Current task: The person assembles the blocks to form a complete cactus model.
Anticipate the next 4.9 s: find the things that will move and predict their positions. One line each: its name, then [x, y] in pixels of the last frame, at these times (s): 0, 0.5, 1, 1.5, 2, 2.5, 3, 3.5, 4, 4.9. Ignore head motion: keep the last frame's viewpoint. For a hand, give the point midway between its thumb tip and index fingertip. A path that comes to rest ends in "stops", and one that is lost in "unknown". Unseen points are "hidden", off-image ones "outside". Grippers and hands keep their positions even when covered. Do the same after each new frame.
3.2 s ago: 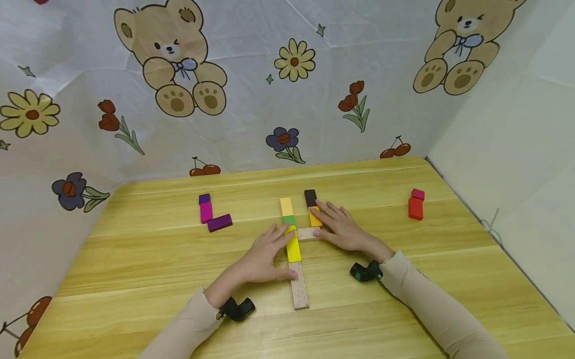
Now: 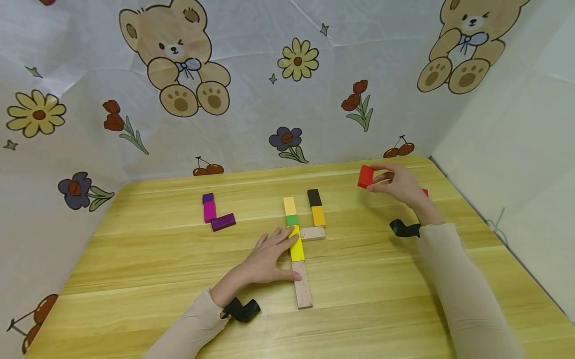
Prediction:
red rectangular block: [366, 177] [311, 167] [290, 178] [287, 186] stops
right hand: [373, 177] [318, 167] [295, 178] [293, 184] [293, 188] [292, 188] [292, 189] [294, 184] [336, 181] [430, 183]

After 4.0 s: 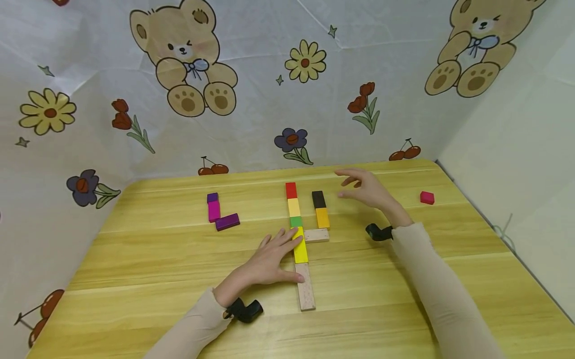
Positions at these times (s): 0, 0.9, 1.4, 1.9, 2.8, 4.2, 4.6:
small pink block: [427, 197] [427, 197] [427, 197] [426, 198] [406, 175] [291, 160] [290, 166]
right hand: [341, 183] [436, 186] [436, 195] [436, 196] [416, 175] [296, 158] [296, 165]

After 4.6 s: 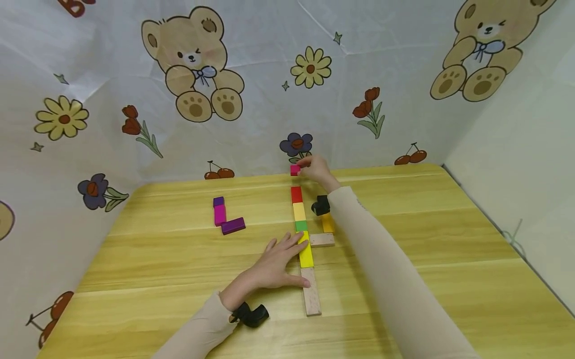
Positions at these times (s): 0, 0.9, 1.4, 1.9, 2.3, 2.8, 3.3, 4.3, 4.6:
small pink block: [296, 170] [296, 182] stops
right hand: [302, 168] [301, 181] [301, 182] [305, 176] [330, 164] [336, 194] [329, 218] [328, 223] unknown

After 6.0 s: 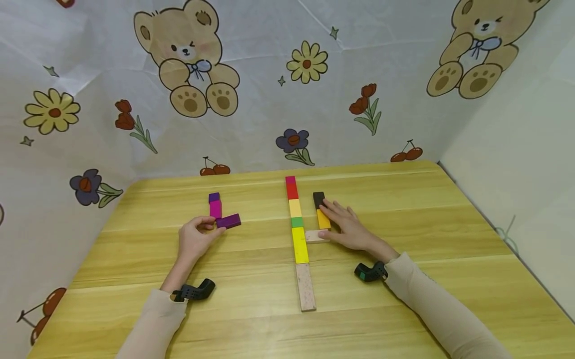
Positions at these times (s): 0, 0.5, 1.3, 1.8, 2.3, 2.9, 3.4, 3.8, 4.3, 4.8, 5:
long dark purple block: [228, 221] [229, 222] [232, 220] [250, 211] [269, 209] [277, 213] stops
left hand: [222, 226] [223, 225] [226, 222] [245, 212] [265, 210] [273, 212] [274, 213] [275, 214] [274, 213] [230, 192] [217, 198]

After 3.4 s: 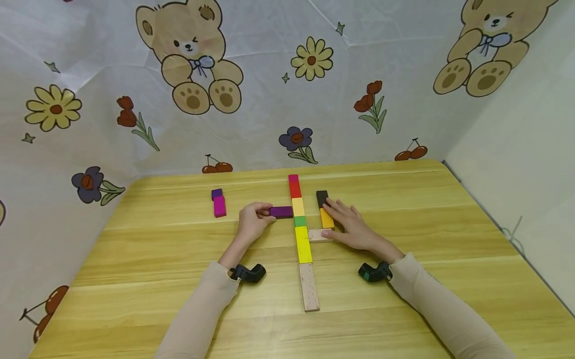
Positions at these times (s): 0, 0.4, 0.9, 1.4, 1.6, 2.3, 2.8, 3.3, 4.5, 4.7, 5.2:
magenta rectangular block: [219, 206] [219, 206] [219, 206] [219, 206] [219, 206] [220, 205] [221, 205] [221, 205] [270, 194] stops
left hand: [277, 212] [278, 212] [277, 212] [233, 190] [220, 197] [220, 207] [220, 206] [221, 206] [270, 193] [270, 195] [273, 197]

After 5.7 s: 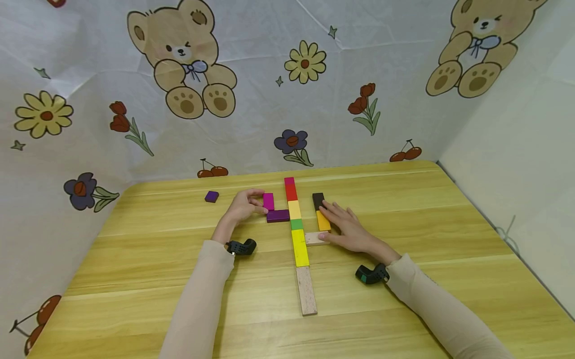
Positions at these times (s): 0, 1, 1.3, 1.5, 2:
left hand: [269, 201] [239, 185] [213, 187] [209, 192] unknown

